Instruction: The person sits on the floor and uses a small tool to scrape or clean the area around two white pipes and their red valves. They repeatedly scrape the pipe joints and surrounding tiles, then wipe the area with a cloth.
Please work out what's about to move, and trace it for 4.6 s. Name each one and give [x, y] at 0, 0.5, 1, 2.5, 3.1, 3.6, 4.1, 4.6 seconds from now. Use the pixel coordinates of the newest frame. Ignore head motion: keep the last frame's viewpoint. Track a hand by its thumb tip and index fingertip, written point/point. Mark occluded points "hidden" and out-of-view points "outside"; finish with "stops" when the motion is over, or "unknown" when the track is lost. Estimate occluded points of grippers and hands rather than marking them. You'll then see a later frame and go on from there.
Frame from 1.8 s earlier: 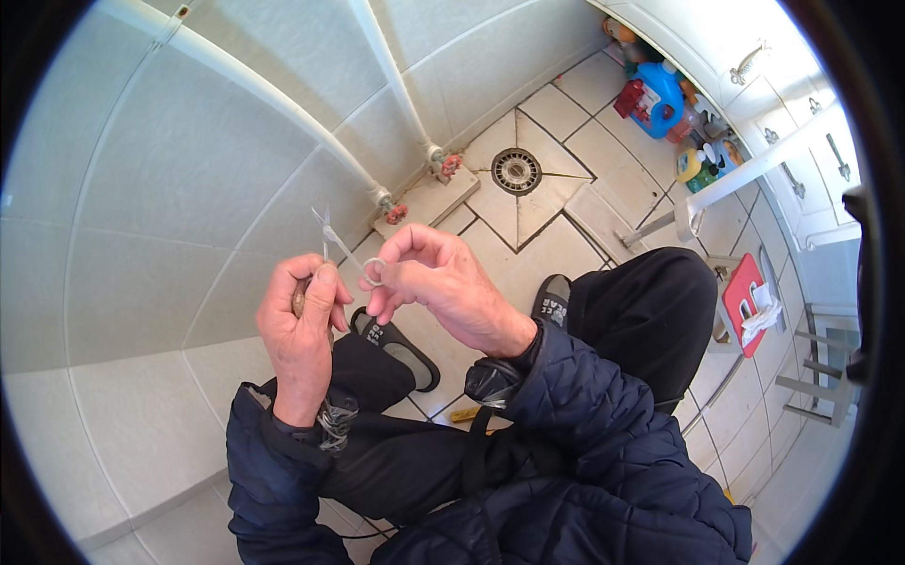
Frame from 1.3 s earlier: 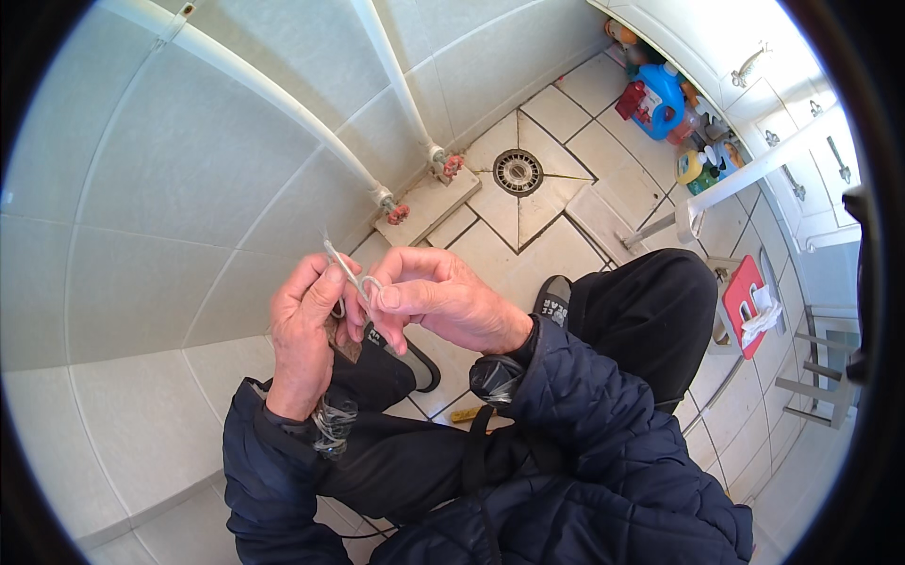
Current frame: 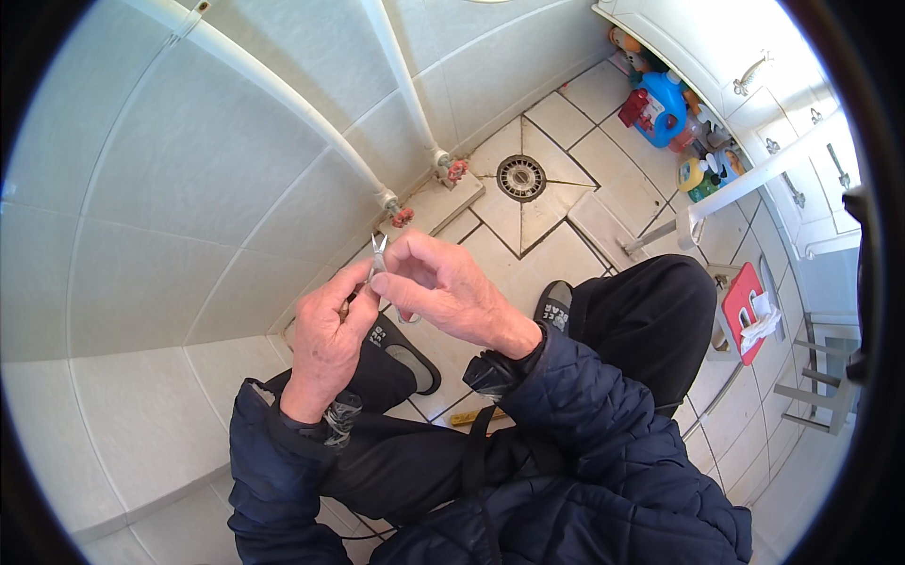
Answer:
small metal scissors: [378, 266] [397, 289] [378, 282] [391, 288] [399, 267] [395, 264] [412, 271] [383, 275]
left hand: [373, 285]/[381, 266] [378, 284]/[374, 277] [370, 282]/[359, 271] [355, 287]/[350, 252] [351, 293]/[350, 252] [350, 289]/[351, 254] [363, 298]/[363, 268] [366, 289]/[370, 276]
right hand: [384, 279]/[393, 283] [393, 262]/[393, 270] [383, 268]/[382, 282] [401, 249]/[398, 266] [419, 233]/[415, 254] [406, 253]/[405, 260] [416, 238]/[420, 256] [389, 281]/[401, 271]

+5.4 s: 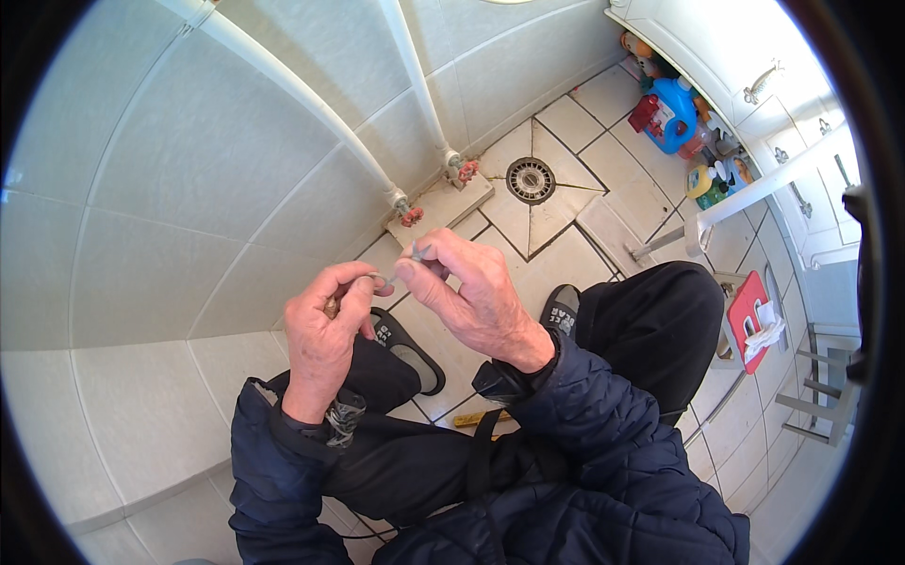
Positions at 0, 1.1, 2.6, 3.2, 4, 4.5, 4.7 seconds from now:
small metal scissors: [393, 274] [381, 267] [384, 286] [382, 281] [359, 283] [380, 272] [388, 271]
small brown sharpening stone: [332, 305] [347, 340] [353, 343] [340, 307] [353, 346] stops
left hand: [362, 279]/[376, 270] [346, 267]/[358, 258] [336, 273]/[378, 249] [375, 277]/[387, 268] [341, 265]/[363, 270] [375, 274]/[390, 265] [365, 270]/[391, 262]
right hand: [406, 273]/[413, 269] [399, 282]/[395, 265] [418, 248]/[413, 244] [420, 259]/[416, 245] [405, 283]/[398, 270] [397, 282]/[406, 254] [398, 279]/[408, 256]

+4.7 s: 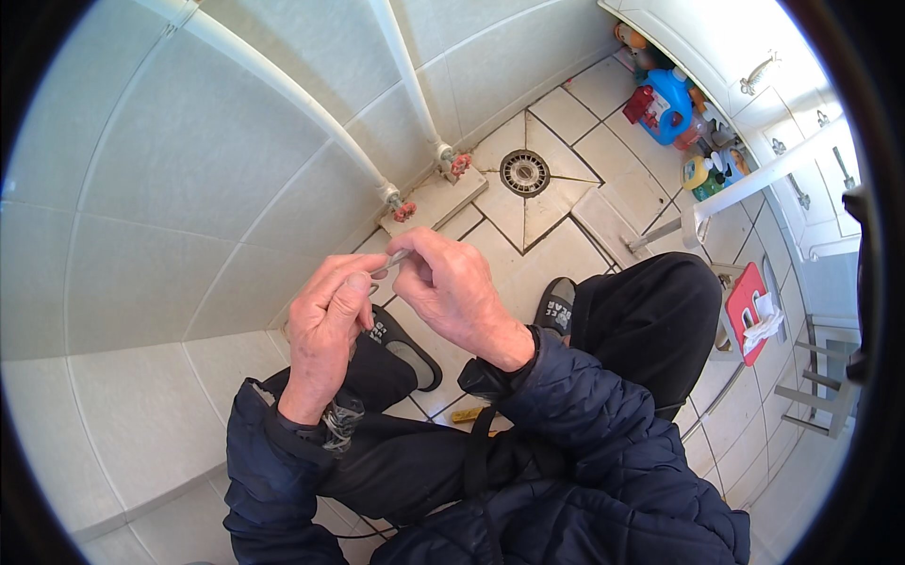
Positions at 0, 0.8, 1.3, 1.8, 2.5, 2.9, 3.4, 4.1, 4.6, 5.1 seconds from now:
small metal scissors: [379, 268] [372, 272] [371, 272] [377, 277] [374, 286] [380, 296] [356, 293] [357, 293] [345, 290] [350, 286]
left hand: [355, 268]/[383, 259] [347, 260]/[374, 265] [363, 267]/[377, 277] [362, 270]/[380, 279] [355, 268]/[377, 274] [362, 270]/[381, 278] [334, 260]/[359, 279] [346, 264]/[350, 289] [331, 258]/[341, 292] [342, 262]/[344, 287]
right hand: [390, 276]/[400, 253] [401, 266]/[405, 248] [388, 276]/[395, 257] [391, 279]/[400, 265] [396, 281]/[398, 264] [384, 286]/[395, 276] [383, 298]/[371, 279] [379, 296]/[380, 282] [381, 321]/[377, 301] [389, 299]/[383, 282]

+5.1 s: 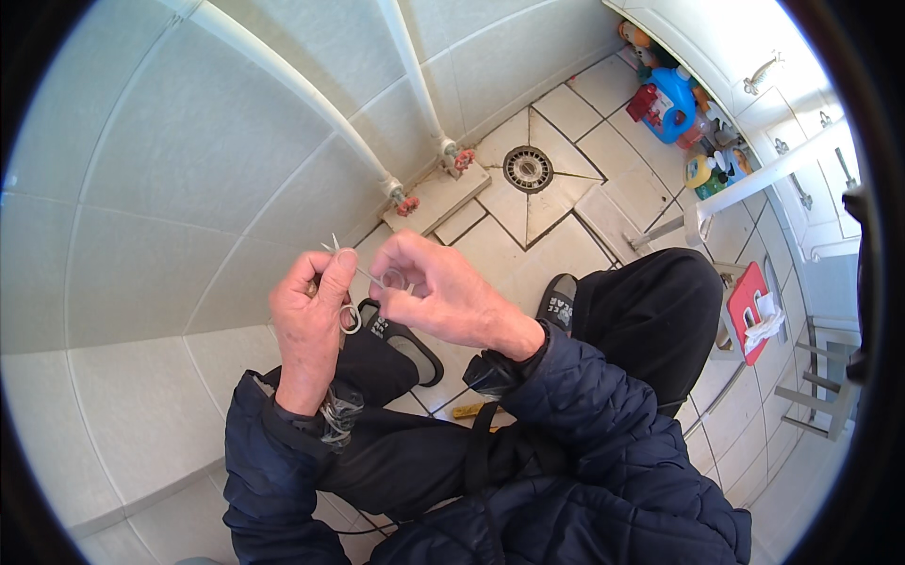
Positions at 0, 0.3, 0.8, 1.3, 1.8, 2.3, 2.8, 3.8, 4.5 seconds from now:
small metal scissors: [353, 278] [357, 276] [348, 269] [351, 267] [347, 269] [342, 256] [338, 259] [352, 270] [341, 266]
left hand: [346, 254]/[347, 279] [346, 254]/[349, 278] [328, 252]/[349, 247] [322, 252]/[342, 250] [321, 252]/[335, 251] [329, 256]/[343, 237] [327, 257]/[341, 240] [347, 261]/[356, 264] [329, 255]/[342, 257]
right hand: [392, 291]/[387, 274] [389, 283]/[382, 264] [397, 256]/[398, 241] [369, 306]/[352, 272] [378, 304]/[378, 283] [372, 291]/[370, 283] [368, 298]/[371, 249] [381, 292]/[384, 280] [368, 314]/[365, 303]

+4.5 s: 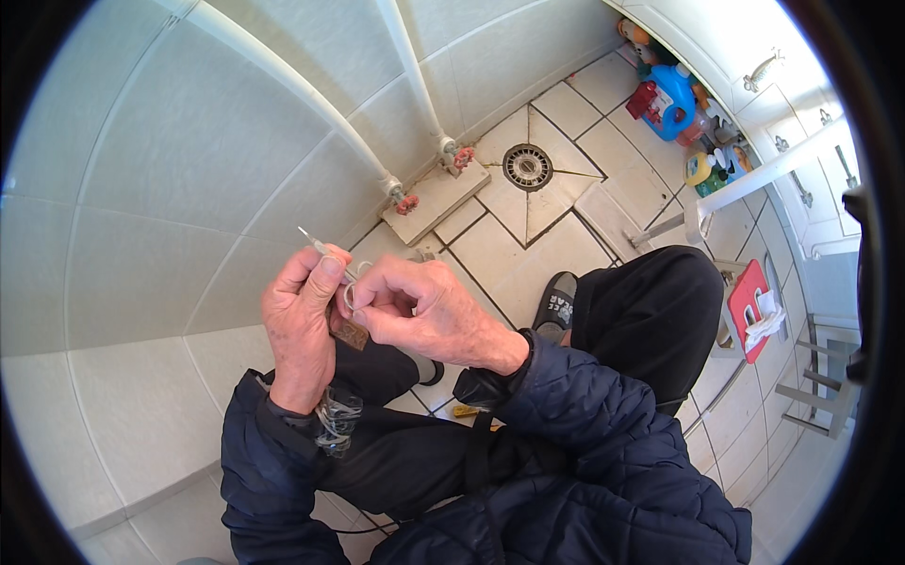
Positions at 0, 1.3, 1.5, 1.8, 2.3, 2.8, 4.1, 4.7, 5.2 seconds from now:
small metal scissors: [339, 266] [360, 267] [364, 270] [340, 265] [345, 269] [339, 264] [375, 254] [276, 303] [255, 324]
small brown sharpening stone: [349, 332] [350, 330] [351, 332] [352, 332] [351, 339] [347, 335] [348, 299] [316, 366] [304, 345]
left hand: [328, 254]/[341, 256] [363, 272]/[364, 266] [363, 271]/[368, 266] [317, 251]/[336, 258] [327, 254]/[346, 270] [331, 254]/[346, 270] [381, 278]/[384, 277] [278, 307]/[290, 320] [257, 321]/[270, 337]
right hand: [367, 313]/[363, 302] [377, 292]/[369, 293] [374, 293]/[368, 292] [366, 302]/[354, 290] [364, 313]/[352, 306] [384, 277]/[376, 279] [403, 252]/[390, 244] [436, 271]/[438, 264] [427, 276]/[428, 269]

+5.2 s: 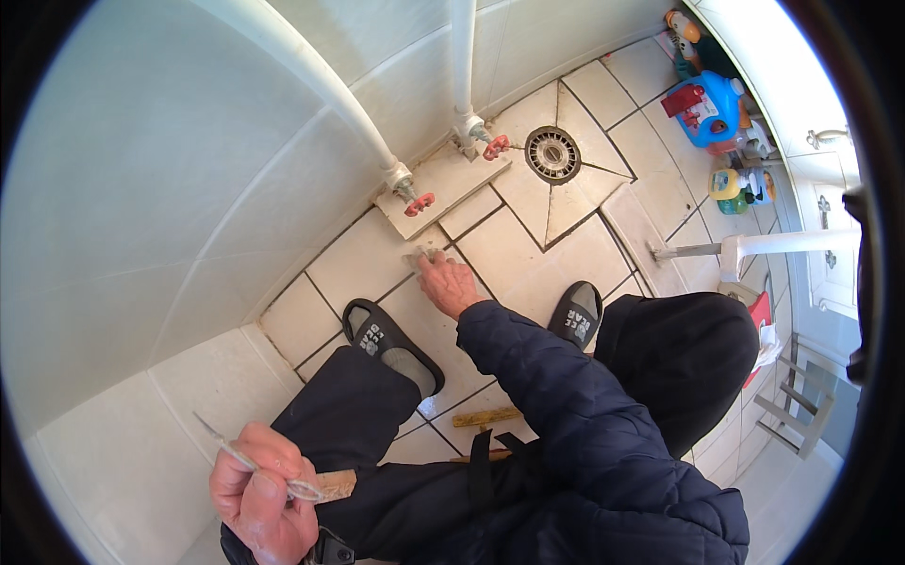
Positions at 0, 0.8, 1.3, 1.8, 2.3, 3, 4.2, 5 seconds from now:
small metal scissors: [254, 465] [243, 449] [237, 440] [241, 445] [235, 454] stops
small brown sharpening stone: [332, 486] [321, 466] [315, 454] [313, 451] [296, 458] stops
crumpled whitish wiping cloth: [421, 256] [449, 220] [443, 224] [429, 236] [375, 231] [374, 197] [369, 200] [366, 209]
right hand: [427, 274]/[428, 266] [449, 233]/[449, 230] [441, 246]/[443, 241] [433, 252]/[432, 242] [389, 246]/[387, 233] [379, 208]/[390, 196] [381, 213]/[387, 203] [385, 220]/[386, 206]

